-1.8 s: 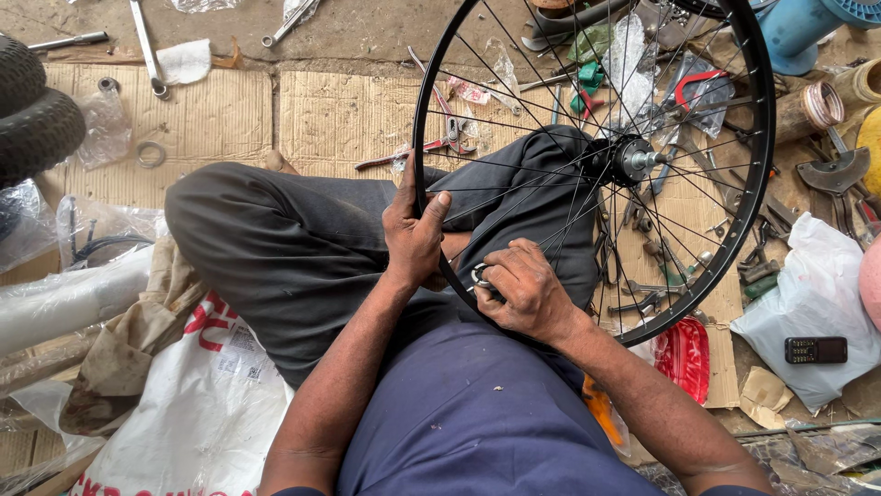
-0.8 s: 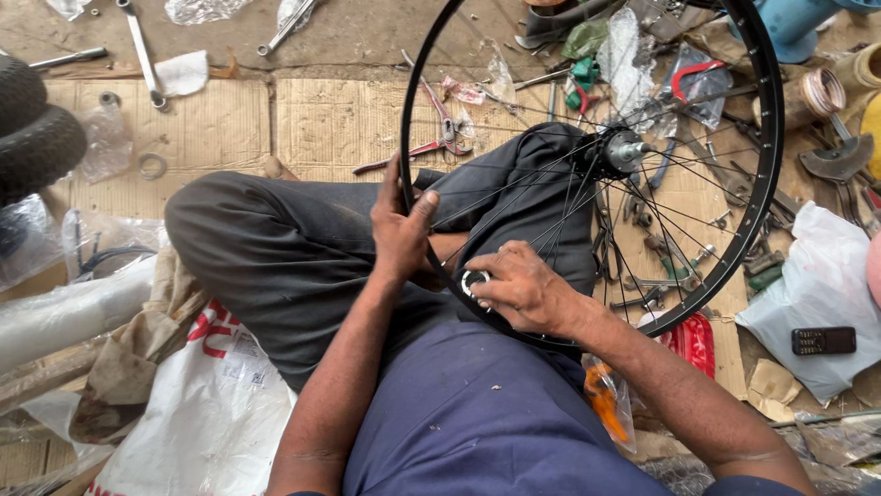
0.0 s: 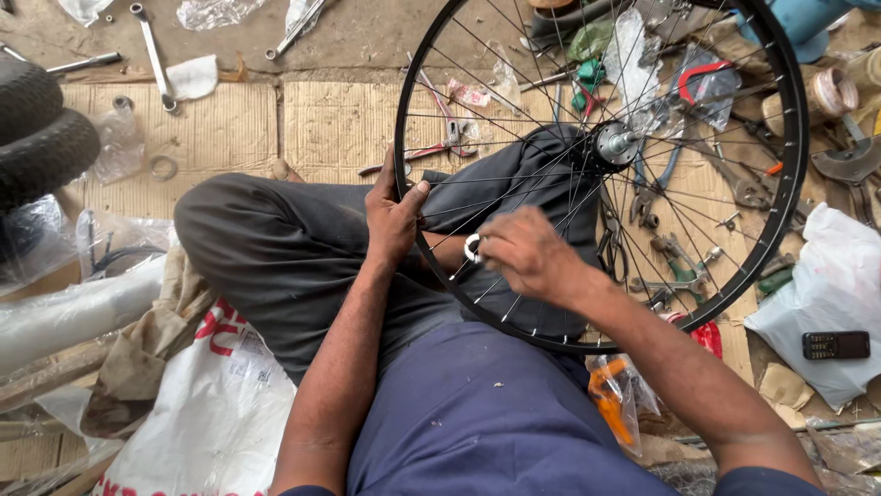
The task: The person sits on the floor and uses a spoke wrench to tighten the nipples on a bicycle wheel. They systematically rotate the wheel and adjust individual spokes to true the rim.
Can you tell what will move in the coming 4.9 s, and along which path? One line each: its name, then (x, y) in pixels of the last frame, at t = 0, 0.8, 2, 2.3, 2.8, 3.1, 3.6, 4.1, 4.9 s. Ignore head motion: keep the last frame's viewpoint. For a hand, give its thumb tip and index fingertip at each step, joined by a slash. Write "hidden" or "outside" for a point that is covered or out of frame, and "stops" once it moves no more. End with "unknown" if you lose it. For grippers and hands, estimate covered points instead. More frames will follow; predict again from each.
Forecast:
round silver spoke wrench: (476, 248) (462, 275) (462, 271) (459, 275) (463, 274) (461, 274) (467, 231) (461, 271) (462, 271)
right hand: (490, 262)/(489, 255) (476, 284)/(454, 266) (475, 283)/(453, 264) (469, 272)/(465, 267) (475, 290)/(456, 266) (473, 273)/(459, 261) (480, 244)/(472, 235) (470, 260)/(457, 257) (473, 260)/(465, 256)

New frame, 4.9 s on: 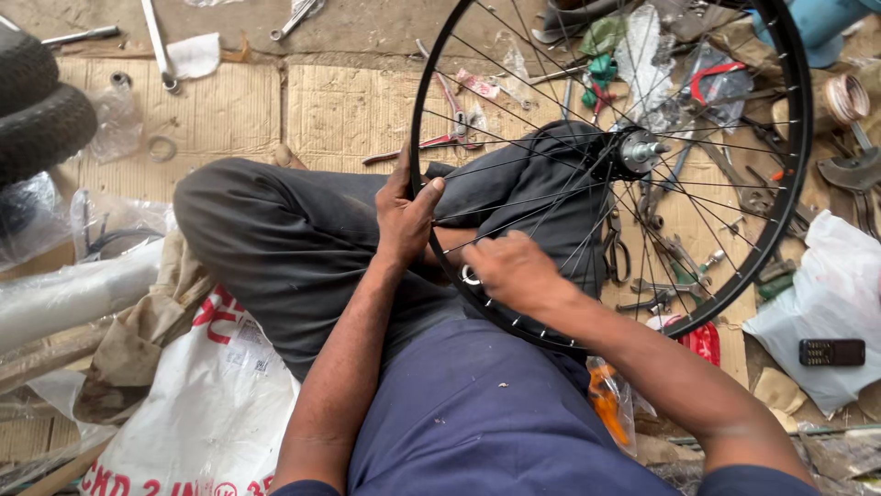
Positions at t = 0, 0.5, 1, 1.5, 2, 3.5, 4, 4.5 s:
right hand: (483, 264)/(476, 260) (488, 299)/(472, 271) (488, 293)/(481, 283) (492, 291)/(482, 281) (489, 293)/(491, 282) (482, 289)/(459, 262) (486, 279)/(474, 269) (489, 296)/(477, 272)

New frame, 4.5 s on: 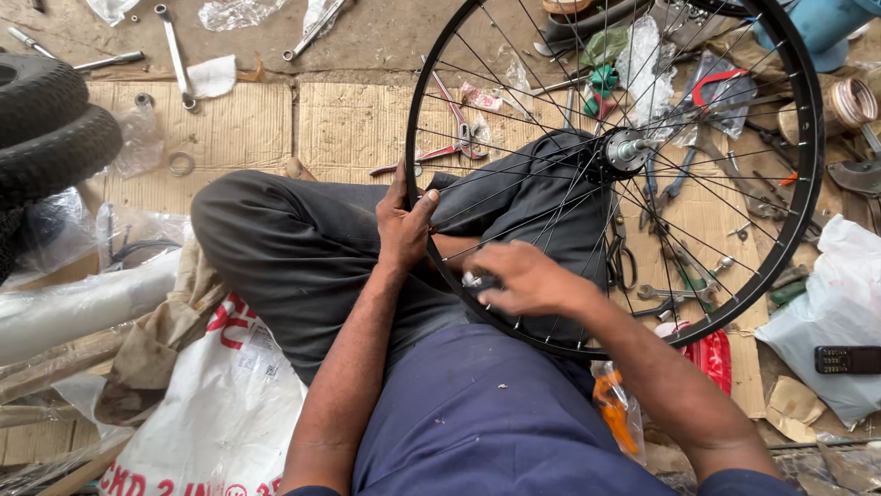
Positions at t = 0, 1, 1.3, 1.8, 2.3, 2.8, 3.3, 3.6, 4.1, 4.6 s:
round silver spoke wrench: (475, 280) (477, 276) (474, 275) (474, 277) (486, 262) (478, 276) (479, 274) (476, 275) (483, 269) (475, 278)
right hand: (488, 297)/(476, 274) (483, 287)/(472, 260) (483, 293)/(472, 277) (487, 289)/(472, 268) (486, 277)/(490, 262) (479, 280)/(481, 271) (479, 276)/(483, 270) (480, 277)/(481, 270) (492, 269)/(485, 262) (477, 282)/(470, 268)

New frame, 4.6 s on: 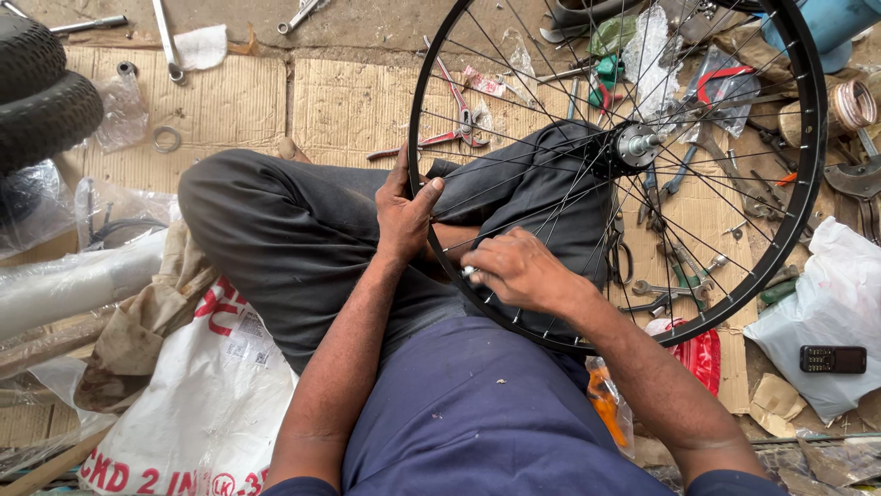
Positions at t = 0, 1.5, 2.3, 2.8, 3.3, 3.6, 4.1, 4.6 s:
round silver spoke wrench: (472, 274) (474, 273) (476, 274) (475, 272) (472, 268) (473, 269) (497, 251) (492, 263)
right hand: (474, 279)/(468, 265) (485, 267)/(478, 262) (489, 285)/(472, 259) (485, 294)/(468, 258) (486, 287)/(483, 283) (483, 268)/(477, 263) (497, 270)/(498, 253) (487, 278)/(495, 263)

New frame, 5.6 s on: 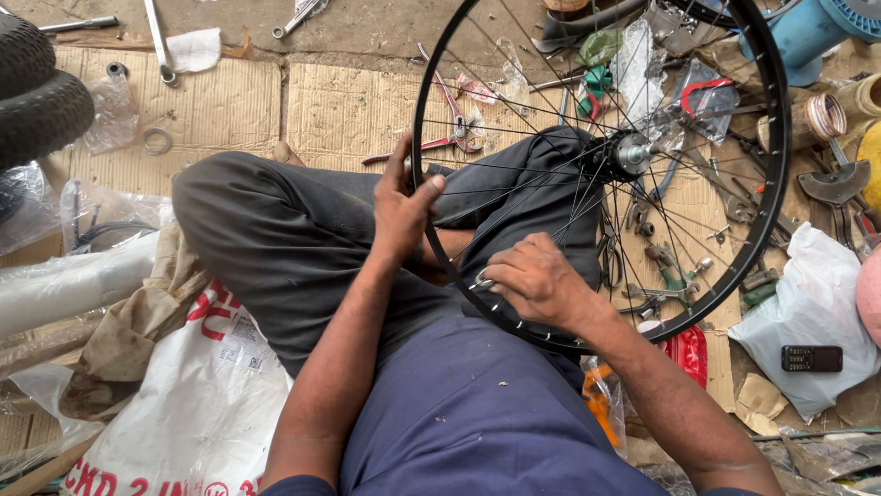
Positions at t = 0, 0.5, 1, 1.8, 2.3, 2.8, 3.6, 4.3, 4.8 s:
round silver spoke wrench: (485, 281) (463, 262) (462, 274) (467, 272) (468, 274) (462, 273) (462, 271) (466, 274) (479, 254)
right hand: (497, 289)/(489, 276) (472, 267)/(470, 255) (477, 277)/(451, 260) (483, 284)/(452, 264) (474, 289)/(452, 263) (475, 274)/(464, 261) (477, 268)/(464, 257) (481, 276)/(471, 260) (482, 271)/(485, 258)

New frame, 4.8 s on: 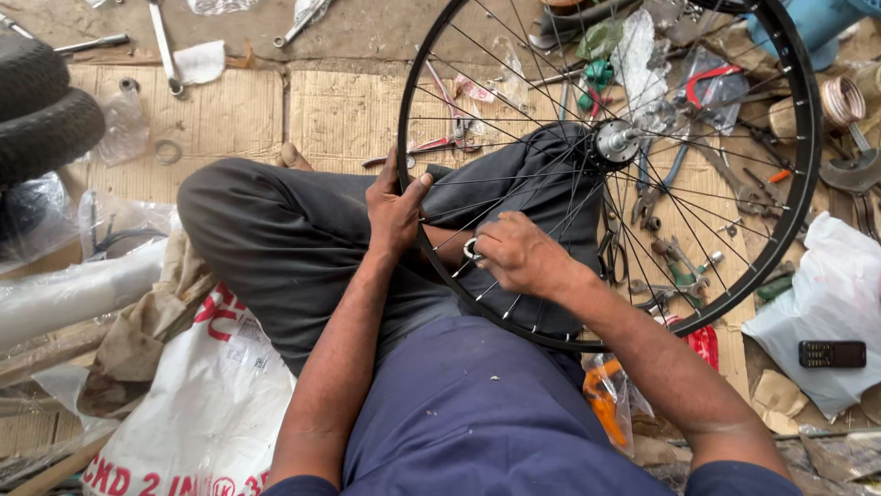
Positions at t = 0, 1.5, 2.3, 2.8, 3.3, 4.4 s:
round silver spoke wrench: (475, 249) (465, 243) (463, 270) stops
right hand: (479, 265)/(481, 253) (469, 256)/(468, 245) (475, 266)/(463, 258) stops

